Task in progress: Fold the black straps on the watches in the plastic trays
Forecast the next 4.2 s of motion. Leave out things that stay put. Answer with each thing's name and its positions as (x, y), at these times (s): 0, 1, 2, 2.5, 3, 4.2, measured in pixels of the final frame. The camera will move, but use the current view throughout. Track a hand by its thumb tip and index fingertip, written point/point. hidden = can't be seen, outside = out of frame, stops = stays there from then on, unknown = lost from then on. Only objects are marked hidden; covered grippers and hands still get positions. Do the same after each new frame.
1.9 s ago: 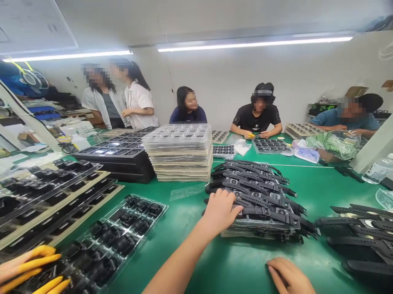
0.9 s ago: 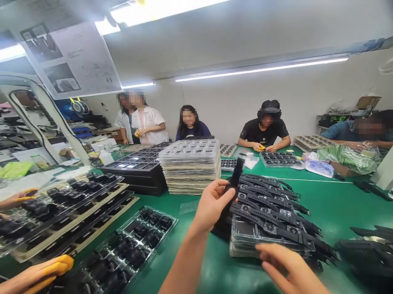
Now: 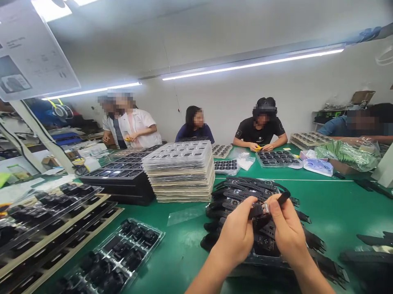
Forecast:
black smartwatch with strap: (265, 209) (264, 213) (257, 219) (255, 224) (257, 228) (255, 250)
left hand: (248, 218)/(258, 200) (263, 221)/(264, 209) (236, 201)/(247, 197) (250, 211)/(254, 202) (255, 212)/(260, 202) (264, 224)/(264, 236)
right hand: (272, 203)/(265, 207) (264, 205)/(263, 203) (280, 208)/(262, 195) (262, 207)/(258, 221) (264, 206)/(257, 218) (257, 211)/(259, 225)

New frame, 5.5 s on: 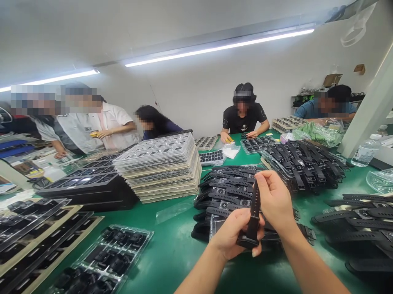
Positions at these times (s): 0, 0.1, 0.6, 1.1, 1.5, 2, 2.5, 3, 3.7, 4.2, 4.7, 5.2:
black smartwatch with strap: (248, 241) (249, 240) (234, 203) (237, 199) (237, 198) (237, 202) (222, 204) (231, 209) (227, 206) (231, 205) (238, 209) (236, 209)
left hand: (251, 211)/(262, 228) (252, 211)/(262, 228) (234, 204)/(239, 190) (232, 207)/(239, 201) (231, 206)/(239, 199) (232, 205)/(239, 200) (221, 196)/(224, 192) (223, 203)/(224, 194) (223, 207)/(223, 185) (233, 205)/(231, 193) stops
right hand: (257, 174)/(254, 180) (257, 173)/(254, 180) (234, 192)/(230, 195) (239, 187)/(235, 191) (237, 187)/(233, 188) (237, 187)/(235, 188) (226, 207)/(219, 187) (224, 215)/(218, 201) (222, 208)/(219, 208) (230, 202)/(228, 201) (248, 196)/(257, 168) (244, 198)/(236, 180)

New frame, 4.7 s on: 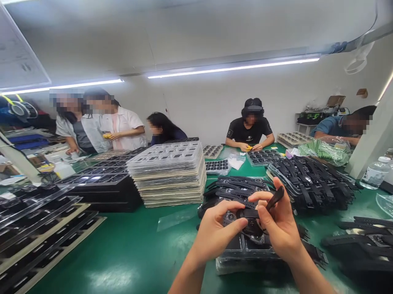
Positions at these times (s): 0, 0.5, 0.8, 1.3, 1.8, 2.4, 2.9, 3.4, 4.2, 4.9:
black smartwatch with strap: (251, 220) (249, 220) (248, 218) (247, 218) (238, 216) (245, 212) (246, 213) (247, 213) (248, 227) (248, 242)
left hand: (244, 221)/(244, 209) (245, 219)/(244, 206) (243, 215)/(242, 205) (244, 217)/(243, 206) (243, 215)/(241, 199) (241, 211)/(237, 201) (243, 211)/(241, 203) (241, 212)/(243, 204) (243, 231)/(254, 225) (232, 227)/(241, 220)
right hand: (262, 207)/(271, 181) (257, 209)/(250, 191) (260, 206)/(253, 194) (256, 210)/(251, 207) (247, 212)/(238, 206) (253, 207)/(243, 203) (251, 207)/(245, 203) (250, 207)/(243, 209) (246, 230)/(242, 212) (240, 222)/(237, 226)

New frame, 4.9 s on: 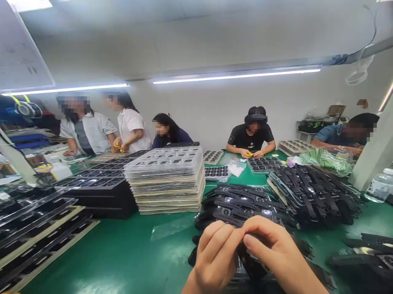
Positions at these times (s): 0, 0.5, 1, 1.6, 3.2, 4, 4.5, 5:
black smartwatch with strap: (251, 263) (253, 248) (216, 265) (222, 262) (238, 256) hidden hidden hidden
black smartwatch with strap: (258, 254) (258, 254) (258, 254) (258, 254) (266, 250) (318, 190) hidden hidden
clear plastic tray of black watches: (247, 222) (247, 222) (247, 222) (247, 222) (256, 226) (313, 176) (310, 182) (324, 183)
stack of clear trays of black watches: (247, 274) (247, 274) (247, 274) (247, 274) (247, 274) (247, 274) (247, 274) (248, 244)
left hand: (232, 243)/(243, 234) (222, 227)/(231, 230) (161, 221)/(165, 220) (193, 225)/(196, 220) (227, 253)/(219, 239) (290, 177)/(288, 177) (280, 191)/(275, 187) (200, 256)/(202, 254)
right hand: (241, 237)/(238, 240) (250, 228)/(247, 224) (219, 258)/(214, 258) (298, 223)/(294, 223) (289, 213)/(294, 224) (341, 178)/(339, 177) (345, 186)/(346, 186) unknown

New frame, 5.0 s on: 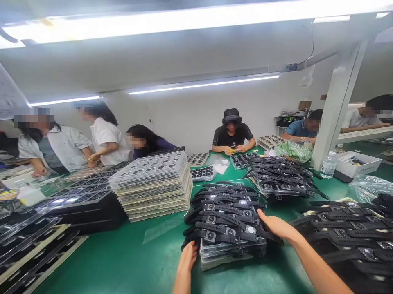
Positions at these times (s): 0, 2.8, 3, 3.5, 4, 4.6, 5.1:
black smartwatch with strap: hidden hidden hidden (223, 258) outside stops
black smartwatch with strap: hidden hidden hidden (251, 247) (261, 293) (261, 292) (258, 292)
clear plastic tray of black watches: (279, 170) (271, 168) (269, 168) (238, 222) (243, 257) (240, 247) (240, 247)
stack of clear trays of black watches: (227, 226) (144, 259) stops

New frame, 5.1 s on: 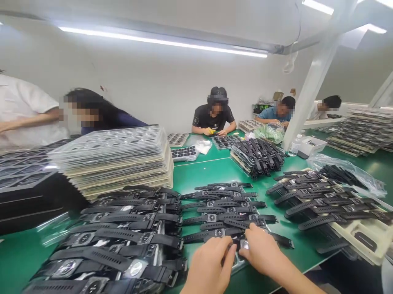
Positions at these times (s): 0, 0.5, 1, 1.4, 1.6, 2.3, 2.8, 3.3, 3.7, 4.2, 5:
black smartwatch with strap: (244, 245) (253, 204) (220, 169) (211, 169) (216, 176) (225, 179) (230, 172) (226, 169) (223, 178) (223, 180) (222, 182)
left hand: (232, 247)/(235, 249) (218, 198)/(219, 195) (218, 160)/(221, 168) (206, 159)/(208, 162) (212, 161)/(216, 165) (233, 183)/(231, 169) (230, 177)/(228, 168) (231, 172)/(226, 166) (205, 157)/(212, 158) (214, 164)/(221, 166) (216, 165)/(221, 163)
right hand: (246, 249)/(247, 242) (261, 206)/(254, 212) (234, 171)/(225, 171) (221, 165)/(217, 169) (225, 162)/(225, 165) (225, 169)/(232, 179) (231, 160)/(236, 173) (226, 161)/(230, 170) (231, 165)/(223, 154) (224, 171)/(223, 170) (221, 174)/(219, 169)

